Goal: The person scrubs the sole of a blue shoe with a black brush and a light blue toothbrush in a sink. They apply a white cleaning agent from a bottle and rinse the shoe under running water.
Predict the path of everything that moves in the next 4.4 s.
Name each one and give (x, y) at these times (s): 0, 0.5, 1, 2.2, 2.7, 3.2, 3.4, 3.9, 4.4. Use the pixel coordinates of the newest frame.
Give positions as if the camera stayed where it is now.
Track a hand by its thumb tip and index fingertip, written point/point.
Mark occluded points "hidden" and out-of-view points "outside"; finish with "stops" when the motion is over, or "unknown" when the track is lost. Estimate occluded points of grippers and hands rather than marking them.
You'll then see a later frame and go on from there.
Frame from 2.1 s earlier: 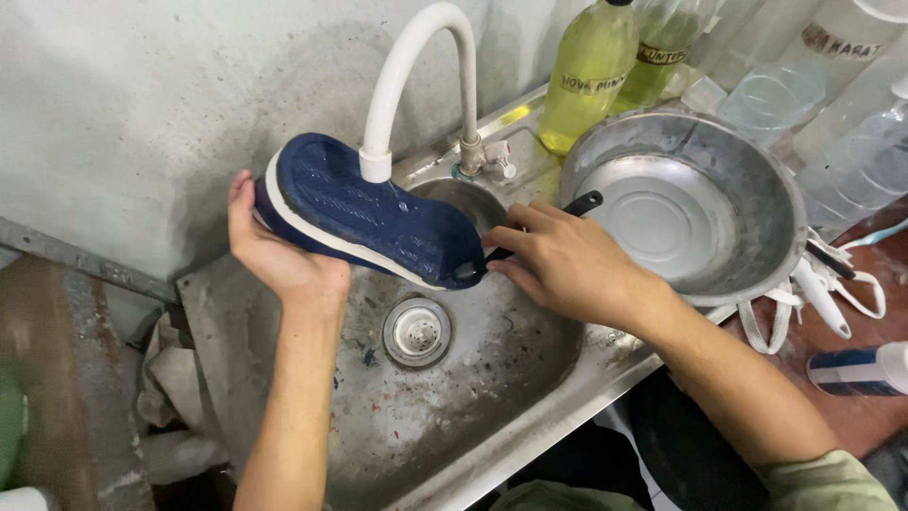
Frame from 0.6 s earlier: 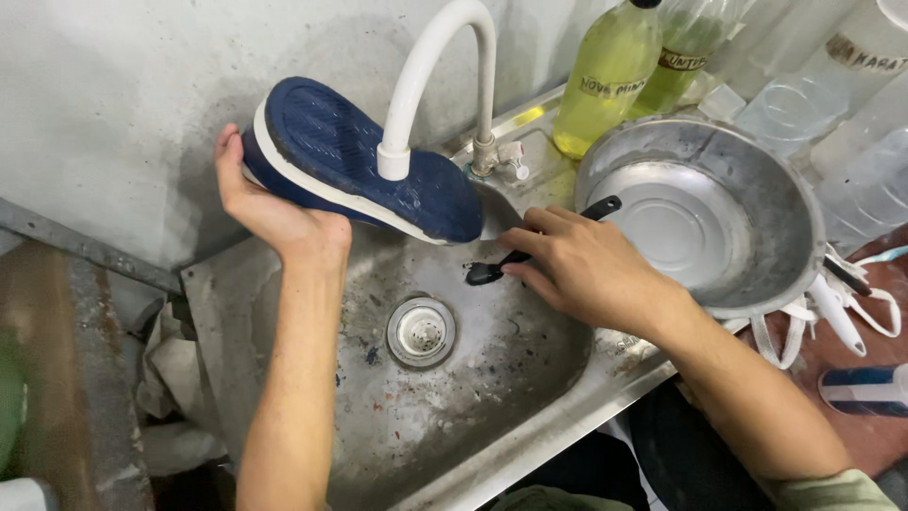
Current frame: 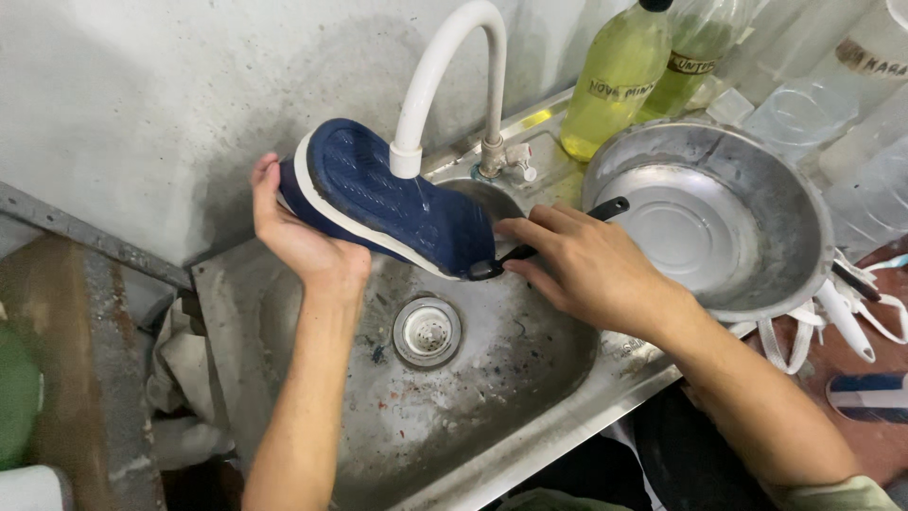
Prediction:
blue shoe with white trim: (383, 200) (384, 211) (351, 203) (271, 186) (313, 206) (347, 215) (345, 213) (343, 210) (345, 218)
black brush: (545, 241) (551, 238) (558, 238) (552, 256) (556, 239) (563, 231) (564, 230) (553, 232) (551, 242)
left hand: (273, 172)/(274, 166) (275, 180)/(277, 175) (214, 176)/(220, 172) (102, 181)/(121, 167) (164, 165)/(163, 160) (218, 169)/(211, 161) (216, 174)/(213, 168) (217, 171)/(216, 169) (230, 171)/(225, 168)
right hand: (511, 269)/(504, 241) (514, 269)/(508, 230) (523, 267)/(509, 221) (517, 292)/(500, 251) (514, 272)/(507, 201) (527, 262)/(518, 223) (530, 263)/(519, 223) (520, 269)/(500, 209) (517, 280)/(499, 237)

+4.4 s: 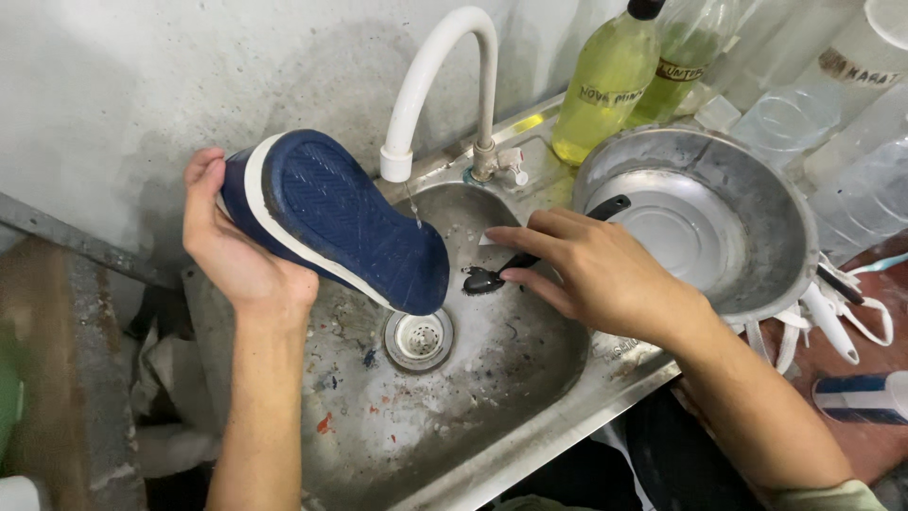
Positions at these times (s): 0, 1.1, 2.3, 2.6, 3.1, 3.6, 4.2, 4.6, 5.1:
blue shoe with white trim: (338, 221) (326, 216) (356, 277) (385, 353) (382, 368) (380, 374) (397, 357) (399, 362) (390, 369)
black brush: (543, 247) (549, 240) (554, 230) (535, 243) (466, 223) (484, 316) (432, 358) (463, 265) (460, 255)
left hand: (222, 174)/(217, 171) (185, 186)/(181, 177) (252, 184)/(255, 178) (298, 242)/(317, 224) (300, 259)/(325, 246) (295, 260)/(302, 266) (326, 255)/(329, 250) (329, 263)/(331, 255) (325, 268)/(316, 264)
right hand: (510, 284)/(492, 242) (516, 277)/(500, 237) (521, 265)/(502, 242) (511, 274)/(492, 247) (464, 244)/(454, 235) (440, 394)/(424, 365) (418, 425)/(404, 413) (421, 327)/(420, 306) (410, 318)/(410, 295)

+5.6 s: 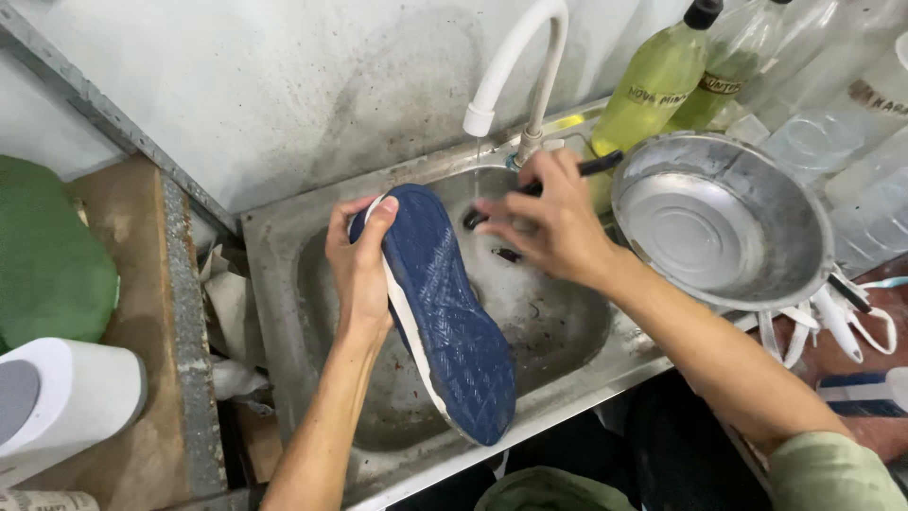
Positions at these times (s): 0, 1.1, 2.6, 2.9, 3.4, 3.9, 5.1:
blue shoe with white trim: (436, 309) (440, 309) (466, 187) (463, 198) (462, 202) (470, 177) (450, 149)
black brush: (539, 187) (592, 193) (832, 120) (831, 115) (831, 117) (832, 116) (779, 222)
left hand: (393, 210)/(379, 212) (369, 213)/(376, 206) (438, 129)/(403, 119) (435, 142)/(403, 129) (428, 144)/(397, 130) (435, 111)/(406, 107) (404, 80)/(375, 82)
right hand: (480, 237)/(495, 223) (531, 234)/(548, 219) (743, 128)/(765, 111) (745, 124)/(766, 104) (743, 124)/(767, 106) (737, 130)/(757, 113) (669, 311)/(768, 227)

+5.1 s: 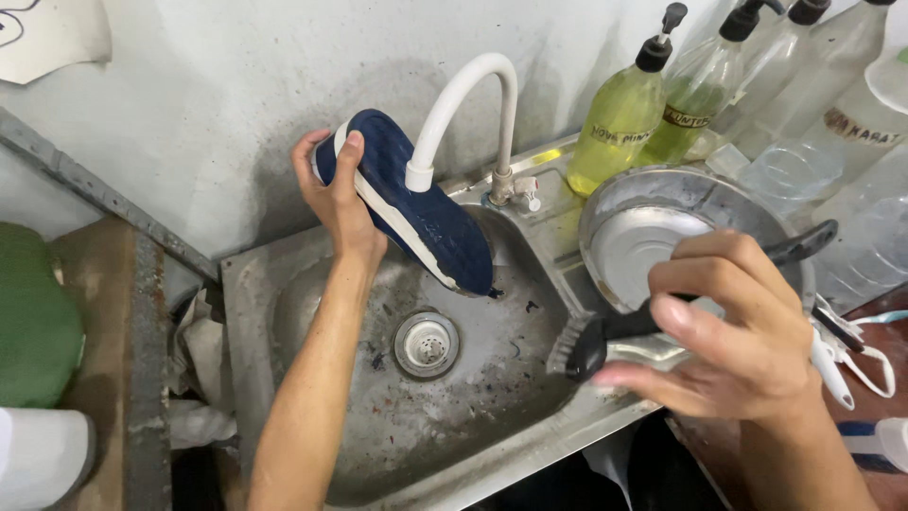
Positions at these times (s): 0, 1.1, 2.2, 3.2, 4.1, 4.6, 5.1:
blue shoe with white trim: (404, 206) (385, 219) (370, 211) (416, 188) (425, 199) (414, 194) (396, 197)
black brush: (688, 298) (663, 278) (640, 257) (658, 245) stops
left hand: (354, 145)/(330, 146) (327, 166)/(304, 164) (271, 162)/(263, 153) (339, 129)/(326, 127) (347, 138)/(336, 133) (320, 136)/(315, 130) (289, 138)/(298, 123)
right hand: (597, 382)/(666, 309) (572, 348)/(584, 275) (567, 323)/(568, 266) (582, 309)/(585, 252) stops

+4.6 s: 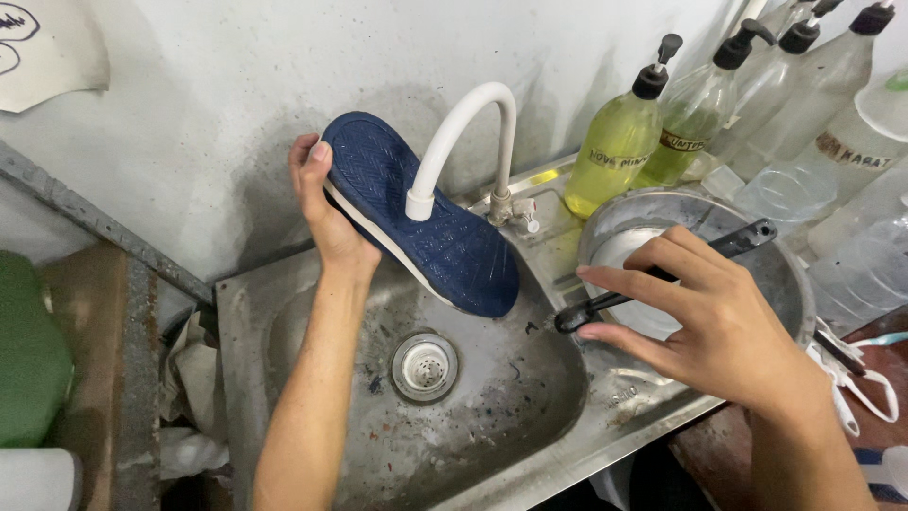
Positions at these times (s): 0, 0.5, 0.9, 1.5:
blue shoe with white trim: (417, 216) (400, 220) (343, 237) (302, 276)
black brush: (663, 277) (663, 276) (672, 277) (682, 274)
left hand: (324, 160)/(318, 153) (293, 162)/(302, 147) (227, 181)/(245, 148) (162, 211)/(188, 203)
right hand: (586, 342)/(588, 283) (587, 340)/(590, 284) (594, 342)/(592, 283) (604, 331)/(604, 276)

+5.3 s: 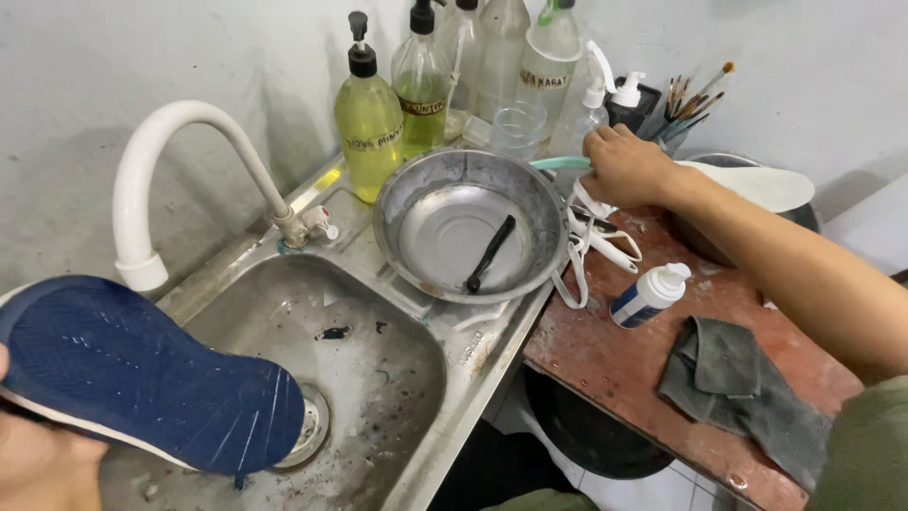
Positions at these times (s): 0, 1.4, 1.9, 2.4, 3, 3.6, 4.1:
blue shoe with white trim: (149, 376) (160, 382) (117, 407) (119, 386) (131, 339) (134, 293) (163, 262)
large light blue toothbrush: (582, 163) (599, 58) (564, 125) (289, 351) (334, 344) (314, 354) (298, 346)
left hand: outside/(7, 380) (41, 351)/(1, 328) outside outside outside outside (155, 320)/(89, 292)
right hand: (589, 185)/(591, 169) (577, 95)/(587, 93) (549, 60)/(546, 26) (283, 369)/(254, 340) (262, 316)/(276, 314) (265, 347)/(264, 322) (234, 333)/(252, 296)

